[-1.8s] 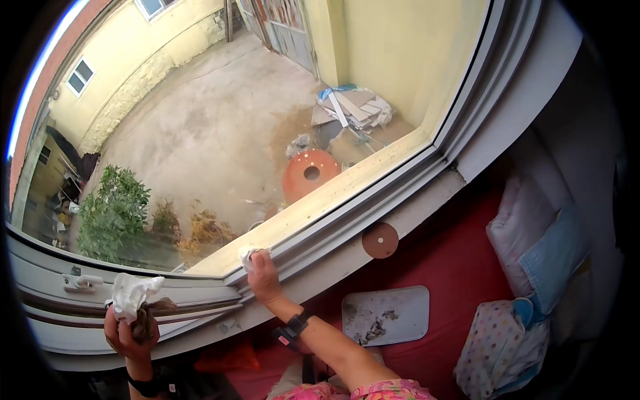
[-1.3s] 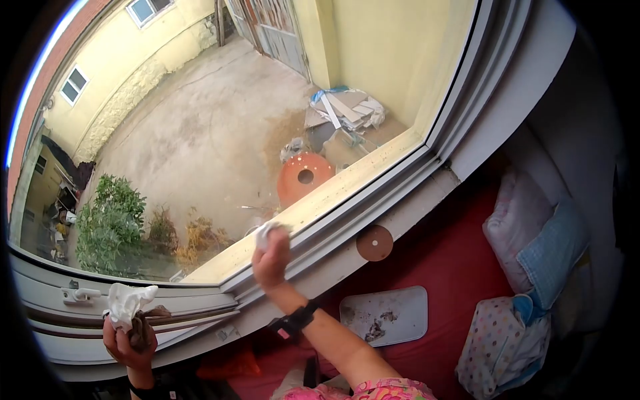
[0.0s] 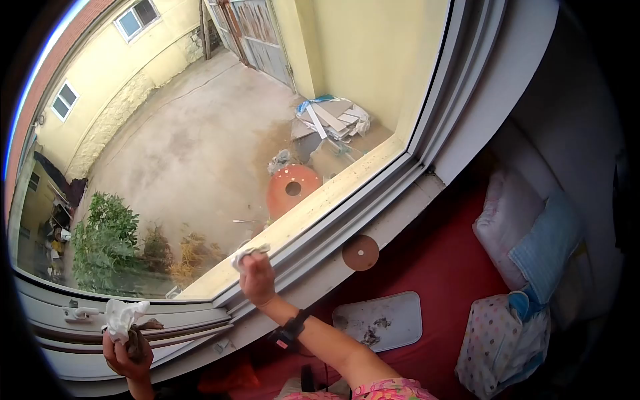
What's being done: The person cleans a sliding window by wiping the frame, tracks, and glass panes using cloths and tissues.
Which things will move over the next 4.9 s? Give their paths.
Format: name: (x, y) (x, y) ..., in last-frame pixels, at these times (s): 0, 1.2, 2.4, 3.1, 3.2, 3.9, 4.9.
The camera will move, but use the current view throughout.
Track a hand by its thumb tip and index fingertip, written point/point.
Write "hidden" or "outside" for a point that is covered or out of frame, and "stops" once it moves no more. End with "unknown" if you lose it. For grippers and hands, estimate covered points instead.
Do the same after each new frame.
small white tissue: (248, 255) (395, 158) (426, 63) (280, 195) (243, 227) (407, 86) (393, 162)
bunch of dirty gray cloth and white tissues: (128, 323) (124, 313) (123, 310) (125, 317) (127, 316) (131, 310) (126, 309)
left hand: (131, 338)/(114, 336) (126, 316)/(137, 307) (130, 313)/(137, 305) (128, 333)/(113, 329) (129, 332)/(114, 329) (134, 327)/(119, 326) (128, 327)/(116, 323)
right hand: (247, 265)/(245, 255) (389, 163)/(396, 155) (420, 70)/(429, 63) (277, 203)/(283, 187) (253, 229)/(250, 222) (400, 92)/(410, 84) (395, 160)/(399, 152)

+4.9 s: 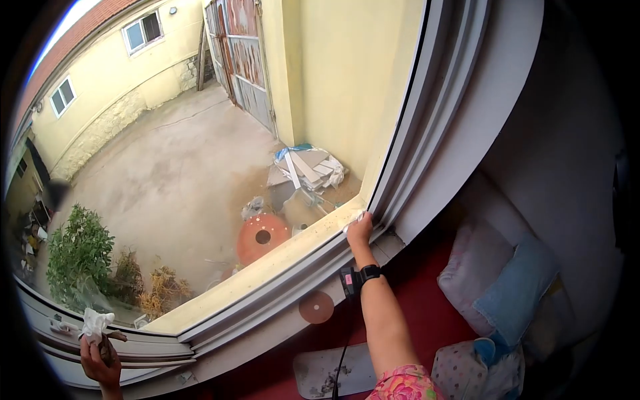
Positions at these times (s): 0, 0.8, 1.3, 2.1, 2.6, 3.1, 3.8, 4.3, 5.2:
small white tissue: (354, 222) (253, 156) (107, 276) (32, 258) hidden (182, 321) (188, 330) (194, 333) (200, 345)
bunch of dirty gray cloth and white tissues: (99, 329) (113, 332) (113, 347) outside outside (106, 399) (112, 384) (111, 394) outside
left hand: (100, 345)/(89, 339) (120, 345)/(106, 342) (121, 359)/(111, 358) outside outside outside (120, 394)/(105, 385) outside/(106, 397) outside
right hand: (356, 220)/(361, 212) (264, 173)/(250, 155) (120, 275)/(100, 269) (46, 280)/(32, 270) unknown

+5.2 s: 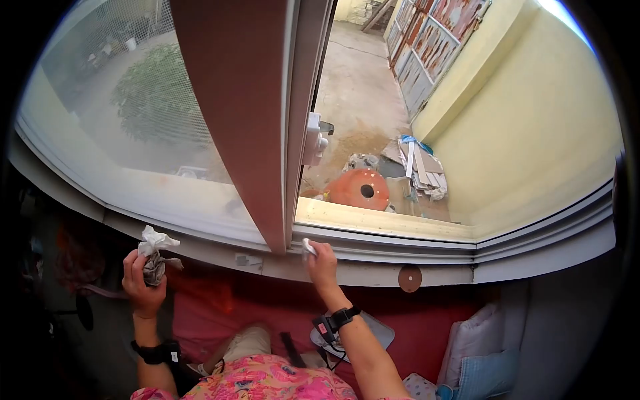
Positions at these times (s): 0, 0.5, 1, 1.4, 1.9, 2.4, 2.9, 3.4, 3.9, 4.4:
small white tissue: (308, 247) (295, 247) (370, 250) (329, 244) (337, 253) (297, 126) (314, 69) (498, 176) (540, 209) (571, 225)
bunch of dirty gray cloth and white tissues: (156, 254) (157, 258) (159, 255) (166, 250) (179, 247) (148, 262) (129, 267) (136, 255) (155, 262) (174, 267)
sliding mesh window screen: (125, 115) (125, 115) (125, 115) (125, 115) (125, 115) (125, 115) (81, 86) (119, 71) (186, 53) (360, 56)
left hand: (156, 271)/(145, 255) (156, 273)/(146, 257) (155, 270)/(147, 254) (163, 269)/(154, 250) (179, 262)/(168, 246) (158, 274)/(139, 263) (139, 279)/(123, 271) (145, 268)/(129, 259) (161, 272)/(149, 264) (178, 276)/(170, 266)
right hand: (309, 255)/(307, 244) (297, 254)/(296, 247) (376, 251)/(378, 248) (337, 249)/(334, 244) (350, 245)/(343, 248) (288, 113)/(347, 22) (305, 33)/outside (518, 128)/(578, 129) (562, 178)/(597, 182) (588, 207)/(597, 211)

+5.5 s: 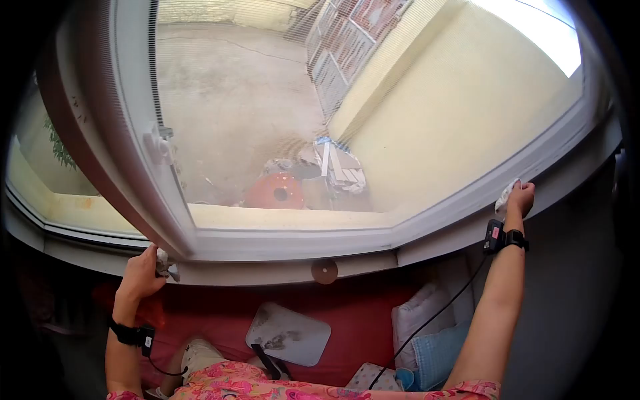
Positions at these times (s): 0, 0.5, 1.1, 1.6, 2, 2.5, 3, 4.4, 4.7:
bunch of dirty gray cloth and white tissues: (165, 264) (173, 264) (210, 261) (262, 255) (256, 267) (376, 227) hidden hidden hidden
sliding mesh window screen: (335, 105) (404, 37) stops
left hand: (161, 277)/(156, 247) (168, 276)/(159, 240) (192, 281)/(200, 267) (244, 282)/(258, 248) (227, 295)/(250, 259) (139, 218)/(137, 203) (136, 136)/(130, 115) (147, 132)/(141, 106) (144, 131)/(125, 102)
right hand: (518, 179)/(522, 187) (516, 179)/(520, 186) (319, 310)/(317, 308) (268, 274)/(254, 255) (238, 283)/(228, 264) (359, 222)/(369, 186) unknown

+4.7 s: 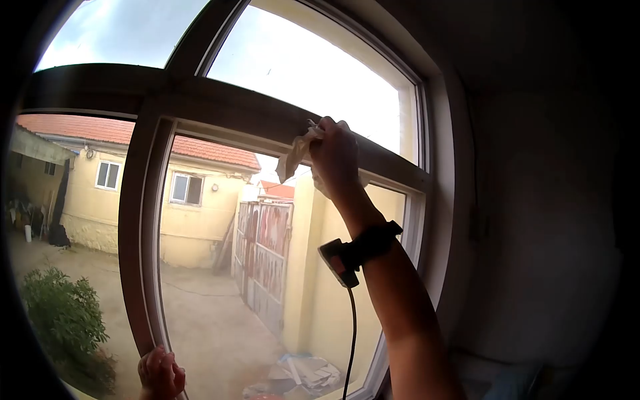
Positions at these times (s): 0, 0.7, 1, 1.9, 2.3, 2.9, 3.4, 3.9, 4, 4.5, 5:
bunch of dirty gray cloth and white tissues: (304, 150) (319, 156) (385, 181) (423, 207) (422, 218) (422, 247) (423, 188) (424, 193) (423, 194) (427, 224) (413, 343)
left hand: (176, 366)/(167, 352) (152, 368)/(148, 356) (132, 359)/(132, 352) (140, 368)/(130, 352) (186, 349)/(177, 337) (192, 340)/(176, 327) (188, 363)/(164, 340) (186, 364)/(164, 342) (190, 366)/(167, 342) (186, 367)/(166, 347) (185, 380)/(174, 367)
right hand: (314, 136)/(319, 132) (332, 138)/(334, 136) (389, 166)/(394, 166) (426, 193)/(429, 190) (425, 207)/(427, 203) (425, 236)/(423, 231) (425, 178)/(424, 168) (429, 179)/(426, 173) (429, 180)/(427, 174) (428, 213)/(432, 208) (419, 328)/(407, 329)

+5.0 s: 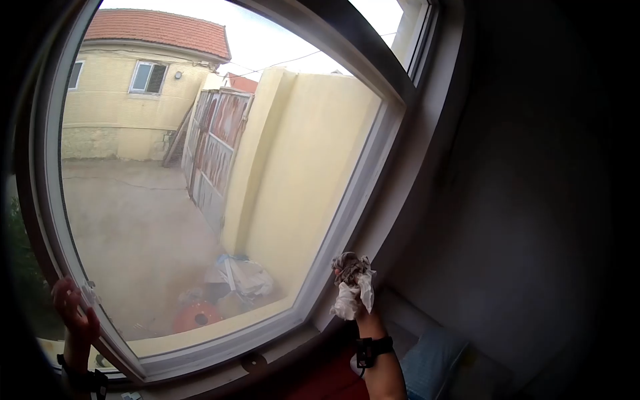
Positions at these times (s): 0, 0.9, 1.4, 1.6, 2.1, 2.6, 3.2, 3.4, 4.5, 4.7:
bunch of dirty gray cloth and white tissues: (352, 282) (209, 329) (219, 341) (202, 344) (219, 370) (359, 226) (397, 134) (394, 140) (353, 233) (348, 246)
left hand: (90, 307)/(78, 291) (180, 321)/(183, 304) (193, 334)/(196, 322) (188, 330)/(189, 319) (211, 363)/(209, 353) (82, 324)/(63, 300) (92, 332)/(65, 309) (93, 330)/(66, 307) (86, 310)/(62, 285) (85, 298)/(58, 271)
right hand: (362, 265)/(347, 263) (230, 330)/(225, 322) (221, 341)/(224, 334) (205, 363)/(206, 348) (214, 365)/(215, 346) (367, 219)/(375, 204) (401, 120)/(404, 118) (398, 125)/(399, 123) (360, 229)/(361, 217) (355, 243)/(356, 230)

